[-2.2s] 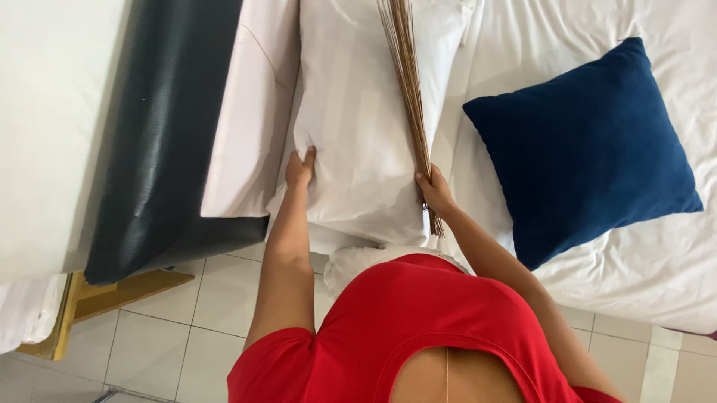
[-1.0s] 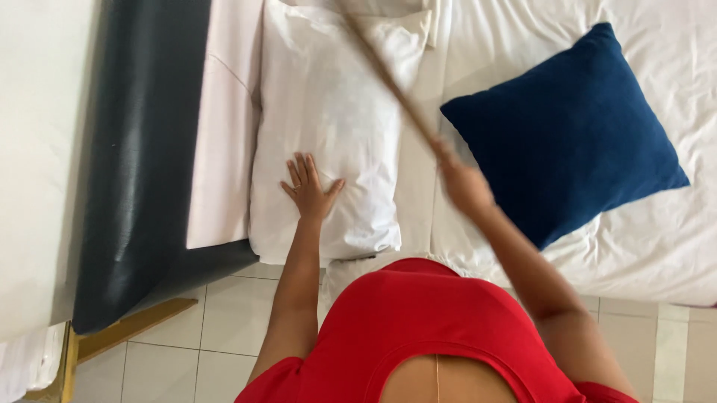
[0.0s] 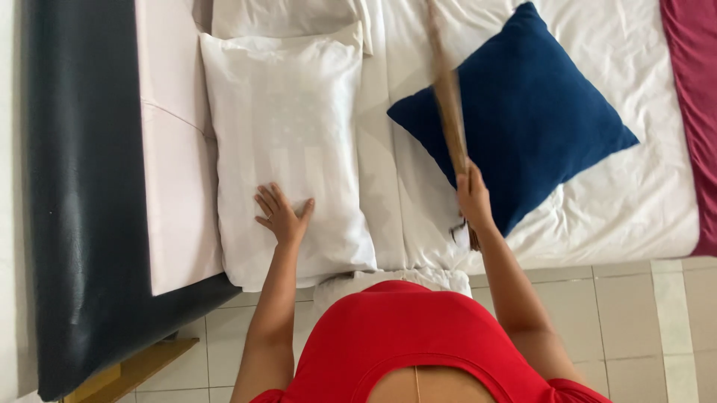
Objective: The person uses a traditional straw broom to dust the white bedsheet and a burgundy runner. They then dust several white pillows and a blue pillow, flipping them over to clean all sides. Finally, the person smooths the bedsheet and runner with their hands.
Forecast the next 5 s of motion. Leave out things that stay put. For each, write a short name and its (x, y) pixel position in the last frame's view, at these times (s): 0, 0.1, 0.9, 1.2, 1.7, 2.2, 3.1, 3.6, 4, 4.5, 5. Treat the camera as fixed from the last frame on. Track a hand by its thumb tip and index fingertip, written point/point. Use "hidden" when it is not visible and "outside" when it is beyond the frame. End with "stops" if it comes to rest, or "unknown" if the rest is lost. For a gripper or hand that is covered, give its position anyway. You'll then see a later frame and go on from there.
straw hand broom: (451, 118) (469, 104) (482, 19) (482, 18) (490, 29) (401, 29) (304, 132) (384, 60) (475, 57) (470, 82) (397, 85)
white pillow: (289, 16) (289, 16) (289, 16) outside outside (335, 65) (338, 76) (337, 78) (340, 89) (341, 92) (348, 82)
left hand: (312, 203)/(272, 185) (314, 198)/(276, 179) (354, 36)/(365, 53) outside/(356, 13) (342, 25)/(322, 10) (345, 210)/(332, 204) (258, 129)/(268, 145) (281, 127)/(271, 139) (279, 138)/(273, 137) (281, 137)/(276, 137) (318, 98)/(286, 74)
right hand: (462, 176)/(468, 159) (463, 157)/(469, 149) (465, 81)/(470, 97) (465, 79)/(471, 95) (474, 85)/(477, 99) (445, 106)/(447, 82) (397, 193)/(386, 183) (439, 159)/(435, 124) (493, 127)/(496, 99) (482, 132)/(485, 108) (439, 178)/(434, 152)

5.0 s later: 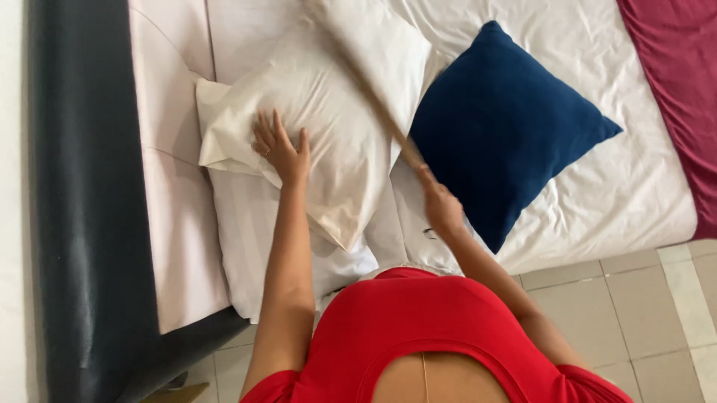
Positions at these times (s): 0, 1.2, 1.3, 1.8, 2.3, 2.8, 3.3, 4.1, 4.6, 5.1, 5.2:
straw hand broom: (379, 110) (391, 121) (366, 126) (354, 119) (353, 105) (351, 109) (307, 155) (405, 138) (380, 155) (443, 112) (461, 109)
left hand: (305, 129)/(273, 111) (280, 186)/(281, 189) (280, 186)/(280, 189) (279, 188)/(280, 192) (280, 189)/(280, 191) (280, 189)/(281, 191) (279, 187)/(283, 196) (321, 213)/(318, 217) (348, 236)/(336, 234) (355, 242)/(341, 241) (355, 242)/(343, 240)
right hand: (430, 192)/(421, 168) (416, 184)/(414, 159) (406, 192)/(399, 166) (418, 184)/(412, 163) (413, 173)/(410, 151) (410, 181)/(407, 159) (399, 209)/(394, 196) (436, 197)/(431, 178) (456, 209)/(446, 206) (473, 164)/(470, 153) (476, 152)/(476, 142)

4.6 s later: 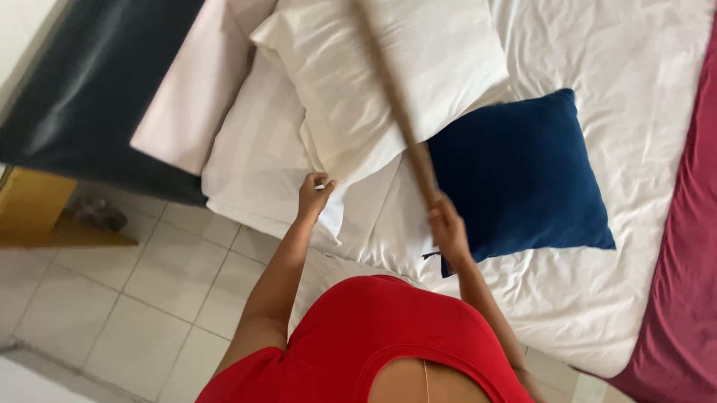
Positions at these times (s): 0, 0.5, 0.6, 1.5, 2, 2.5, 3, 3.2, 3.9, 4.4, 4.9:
straw hand broom: (403, 123) (479, 129) (495, 137) (468, 118) (442, 94) (483, 102) (488, 110) (492, 109) (497, 142) (502, 168) (537, 170)
white pillow: (381, 67) (379, 79) (372, 76) (308, 59) (354, 63) (359, 61) (353, 53) (350, 41) (467, 35) (437, 79) (462, 74)
left hand: (333, 181)/(324, 175) (335, 189)/(325, 183) (335, 189)/(327, 183) (333, 189)/(331, 193) (329, 186)/(318, 182) (345, 114)/(323, 135) (387, 89)/(364, 106) (390, 56)/(368, 75) outside (407, 104)/(393, 61) (383, 133)/(388, 141)
right hand: (435, 210)/(429, 203) (474, 189)/(477, 180) (483, 181)/(488, 175) (447, 171)/(455, 165) (455, 173)/(455, 165) (484, 165)/(485, 159) (484, 174)/(488, 165) (488, 175)/(492, 167) (492, 183)/(496, 175) (496, 181)/(501, 175) (520, 194)/(523, 191)

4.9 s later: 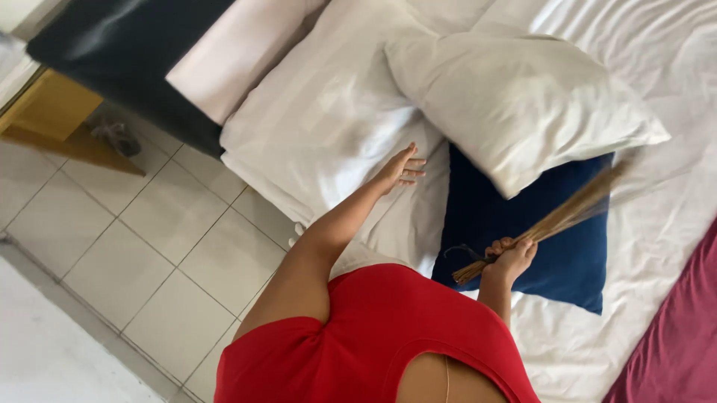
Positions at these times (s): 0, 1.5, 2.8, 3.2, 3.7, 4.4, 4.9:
straw hand broom: (555, 222) (468, 147) (531, 138) (559, 156) (551, 183) (576, 147) (604, 181)
white pillow: (521, 101) (521, 101) (521, 101) (521, 101) (469, 139) (483, 142) (484, 148)
left hand: (414, 141)/(416, 150) (384, 196)/(369, 199) (422, 219)/(435, 184) (426, 208)/(437, 178) (379, 102)/(369, 95) (417, 121)/(407, 105) (385, 177)/(370, 175)
right hand: (530, 240)/(534, 238) (485, 236)/(494, 210) (528, 213)/(534, 191) (545, 225)/(555, 212) (507, 219)/(495, 230) (504, 207)/(508, 205) (526, 236)/(529, 237)

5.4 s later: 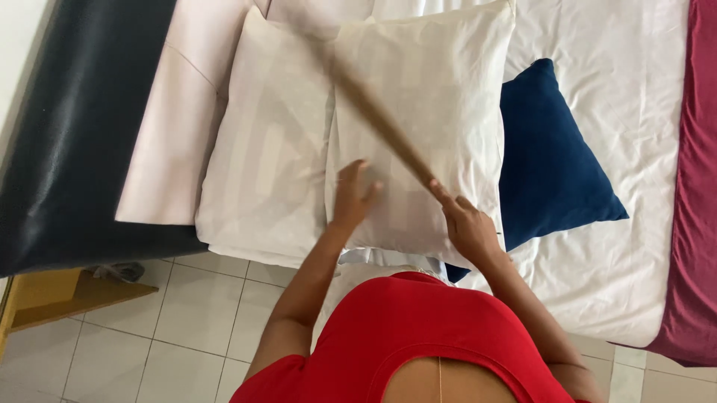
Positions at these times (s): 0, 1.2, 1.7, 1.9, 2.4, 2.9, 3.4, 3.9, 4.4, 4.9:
straw hand broom: (381, 123) (520, 131) (534, 130) (573, 129) stops
white pillow: (277, 140) (277, 140) (277, 140) (277, 140) (277, 140) (277, 140) (277, 140) (277, 140) (277, 140) (293, 109)
white pillow: (417, 134) (417, 134) (422, 136) (417, 132) (412, 135) (417, 129) (412, 112) outside outside outside
left hand: (377, 187)/(368, 164) (378, 200)/(352, 171) (349, 203)/(335, 194) (345, 209)/(333, 204) (340, 205)/(327, 203) (356, 182)/(336, 185) (342, 125)/(333, 124) outside (334, 32)/(319, 6) (267, 76)/(254, 63)
right hand: (452, 207)/(439, 190) (506, 202)/(519, 176) (530, 201)/(543, 181) (547, 198)/(567, 178) (526, 187)/(544, 168) (447, 196)/(484, 185) (472, 125)/(478, 135) outside (363, 30)/(383, 4) (360, 127)/(365, 125)

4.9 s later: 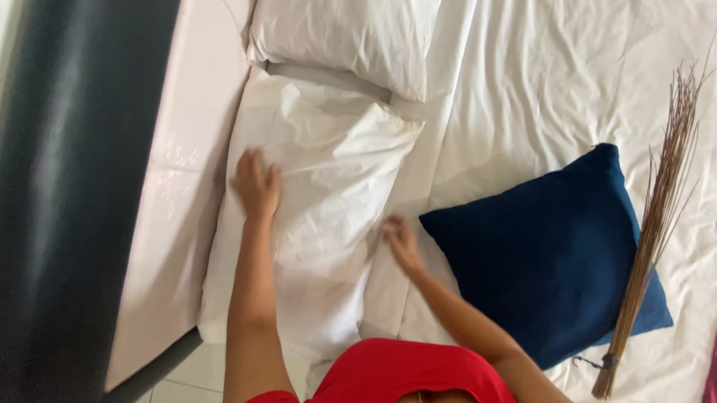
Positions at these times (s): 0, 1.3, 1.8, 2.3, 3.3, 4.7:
straw hand broom: (650, 241) (650, 241) (650, 253) (343, 271) (384, 223) (373, 262)
white pillow: (308, 207) (317, 191) (317, 191) (313, 215) (309, 208) (318, 204)
left hand: (276, 166)/(259, 152) (300, 252)/(268, 230) (267, 266)/(246, 270) (253, 296)/(252, 297) (333, 267)/(292, 240) (334, 296)/(335, 296)
right hand: (387, 225)/(392, 214) (493, 278)/(506, 271) (588, 311)/(606, 311) (447, 352)/(431, 339) (448, 347)/(444, 329) (442, 348)/(438, 328)

